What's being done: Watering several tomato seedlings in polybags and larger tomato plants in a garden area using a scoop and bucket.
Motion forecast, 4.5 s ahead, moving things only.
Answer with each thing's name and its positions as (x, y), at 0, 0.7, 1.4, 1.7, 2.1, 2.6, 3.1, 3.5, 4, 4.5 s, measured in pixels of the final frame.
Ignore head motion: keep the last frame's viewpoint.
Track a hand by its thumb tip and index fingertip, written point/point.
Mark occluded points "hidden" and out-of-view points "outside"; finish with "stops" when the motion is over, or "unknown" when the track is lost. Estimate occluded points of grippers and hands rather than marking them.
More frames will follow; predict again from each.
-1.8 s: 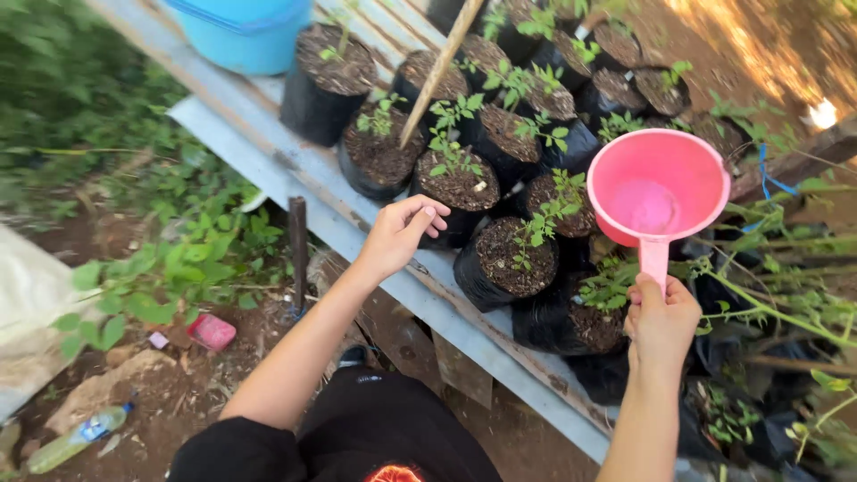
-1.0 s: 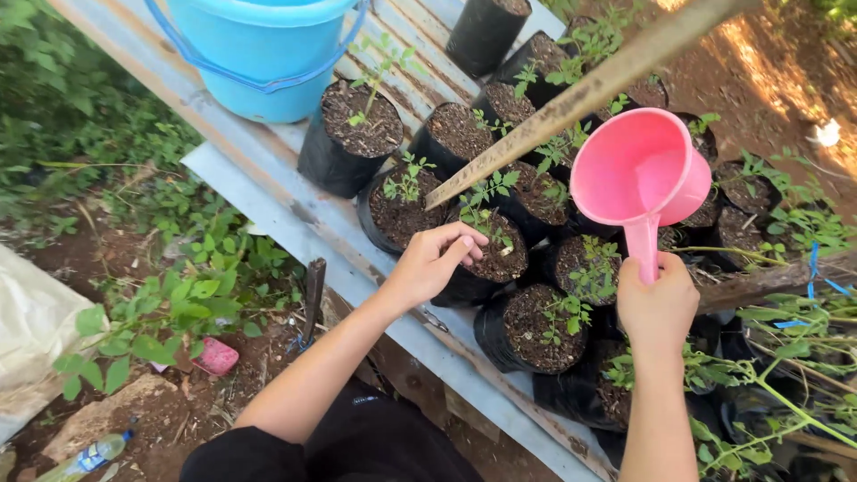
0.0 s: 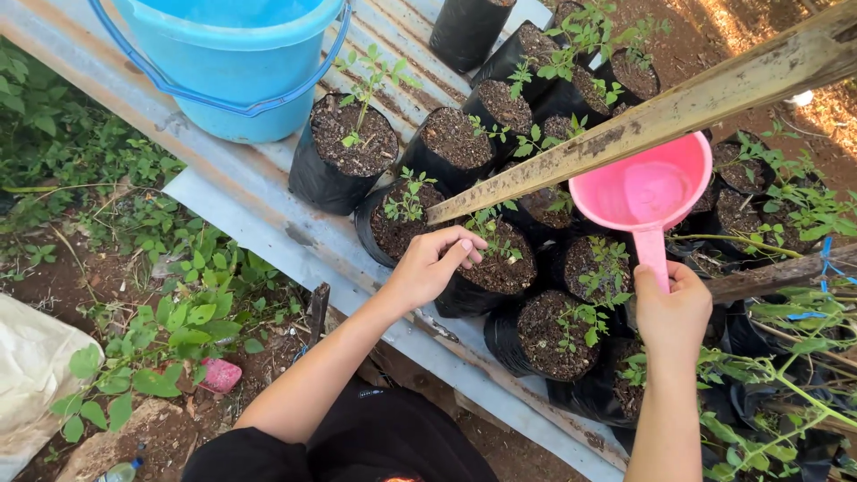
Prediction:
pink plastic water scoop: (641, 187) (637, 184) (554, 79) (529, 87) (522, 85) (532, 90) outside outside outside outside
left hand: (468, 243)/(484, 245) (450, 234)/(466, 237) (417, 160)/(427, 161) (420, 144)/(425, 144) (419, 133)/(423, 129) (418, 136)/(422, 131) (365, 121)/(377, 118) (231, 88)/(245, 81) (43, 231)/(59, 212) (70, 242)/(89, 223)
right hand: (641, 266)/(647, 269) (639, 263)/(639, 265) (584, 169)/(593, 178) (552, 174)/(567, 166) (540, 175)/(556, 170) (552, 177)/(567, 178) (558, 95)/(564, 93) outside outside (351, 12)/outside

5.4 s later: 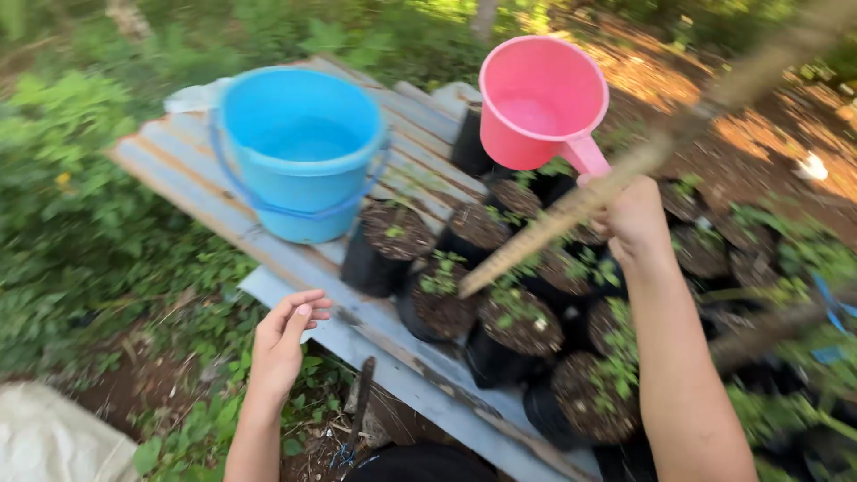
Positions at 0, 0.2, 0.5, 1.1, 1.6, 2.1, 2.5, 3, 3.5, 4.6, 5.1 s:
pink plastic water scoop: (542, 104) (623, 149) (685, 229) (647, 416) outside outside outside outside outside outside outside
left hand: (307, 307)/(322, 293) (389, 300)/(403, 289) (534, 337)/(540, 313) (585, 413)/(564, 374) outside outside outside outside outside outside outside
right hand: (585, 180)/(592, 190) (645, 247)/(650, 253) (709, 346)/(710, 346) outside outside outside outside outside outside outside outside

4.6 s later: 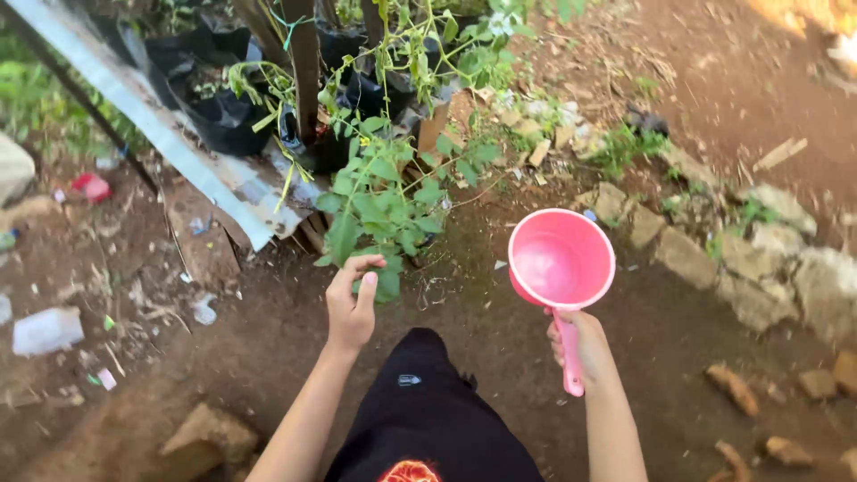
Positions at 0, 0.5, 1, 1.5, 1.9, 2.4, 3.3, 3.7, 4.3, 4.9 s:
pink plastic water scoop: (561, 262) (581, 166) (584, 131) (580, 106) (576, 58) (541, 25) (517, 17) (513, 17) (508, 15) outside
left hand: (372, 271)/(377, 258) (468, 231)/(466, 215) (563, 193)/(551, 175) (573, 71)/(547, 39) (519, 92)/(493, 65) (503, 83)/(473, 60) (421, 103)/(414, 99) (421, 102)/(413, 99) (417, 106)/(411, 105) (421, 118)/(407, 105)
right hand: (563, 311)/(549, 316) (597, 206)/(587, 217) (617, 159)/(605, 172) (619, 134)/(607, 147) (607, 85)/(599, 100) (566, 36)/(561, 51) (536, 21)/(546, 34) (533, 17)/(544, 34) (532, 13)/(542, 32) outside/(591, 13)

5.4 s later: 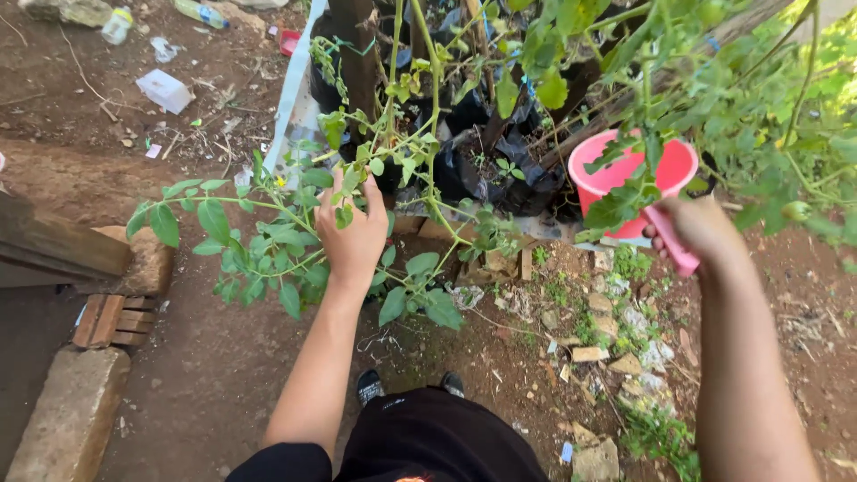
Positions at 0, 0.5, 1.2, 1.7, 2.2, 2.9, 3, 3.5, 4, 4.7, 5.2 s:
pink plastic water scoop: (631, 181) (609, 195) (559, 197) (523, 203) (530, 182) (516, 180) (515, 179) (512, 170) (504, 173) (614, 265) (637, 314)
left hand: (368, 182)/(344, 171) (518, 271)/(525, 268) (524, 211)/(509, 193) (500, 197)/(469, 182) (533, 158)/(477, 153) (527, 150)/(461, 142) (527, 149)/(463, 142) (513, 147)/(489, 134) (493, 155)/(481, 151) (594, 275)/(561, 260) (630, 333)/(580, 307)
right hand: (661, 198)/(649, 221) (650, 232)/(638, 251) (610, 242)/(593, 264) (603, 290)/(566, 309) (620, 301)/(584, 306) (672, 286)/(607, 263) (669, 289)/(600, 264) (647, 292)/(590, 259) (597, 292)/(572, 263) (604, 318)/(593, 302) (697, 342)/(681, 306)

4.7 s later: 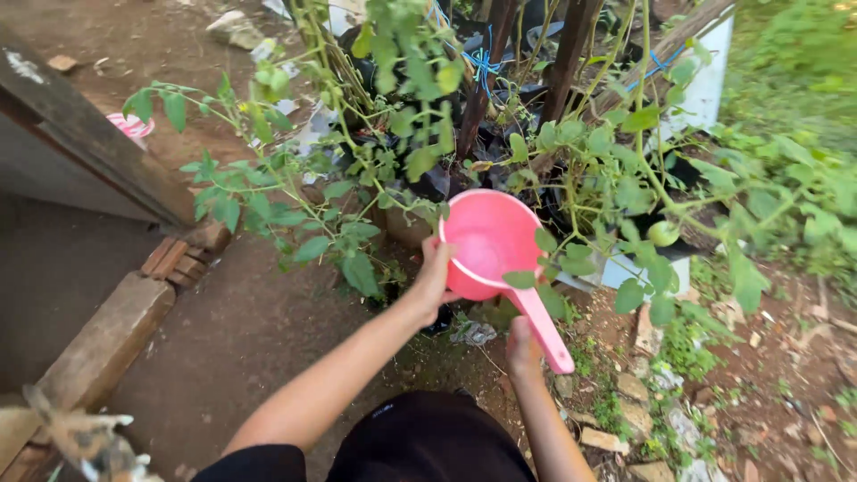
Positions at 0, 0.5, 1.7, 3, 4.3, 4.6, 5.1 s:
pink plastic water scoop: (491, 246) (515, 301) (680, 269) (646, 148) (657, 150) (655, 159) (709, 159)
left hand: (455, 246)/(450, 238) (491, 312)/(469, 290) (470, 285)/(486, 282) (427, 327)/(440, 314) (404, 326)/(426, 306) (407, 327)/(425, 319) (401, 289)/(430, 284)
right hand: (519, 318)/(521, 305) (570, 338)/(570, 303) (805, 272)/(774, 277) (748, 70)/(737, 87) (745, 81)/(741, 92) (755, 83)/(747, 101) outside/(838, 136)

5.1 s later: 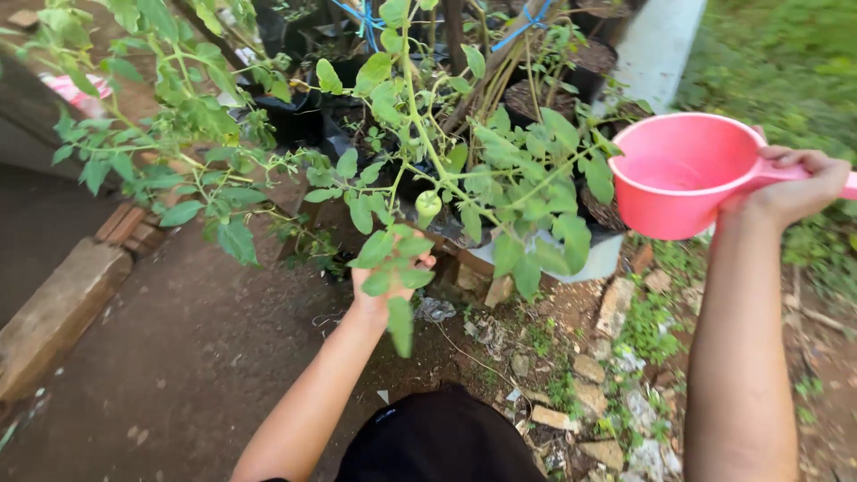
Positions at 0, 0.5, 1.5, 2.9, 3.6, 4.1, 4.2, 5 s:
pink plastic water scoop: (686, 174) (702, 232) (773, 200) (790, 201) (790, 151) (788, 140) (788, 139) (795, 125)
left hand: (374, 236)/(401, 237) (421, 229)/(450, 231) (547, 249)/(559, 250) (541, 234)/(552, 236) (578, 202)/(591, 205) (578, 200)/(589, 202) (578, 201)/(589, 202) (572, 204)/(583, 206)
right hand: (826, 158)/(803, 166) (838, 215)/(823, 223) outside outside outside outside outside outside

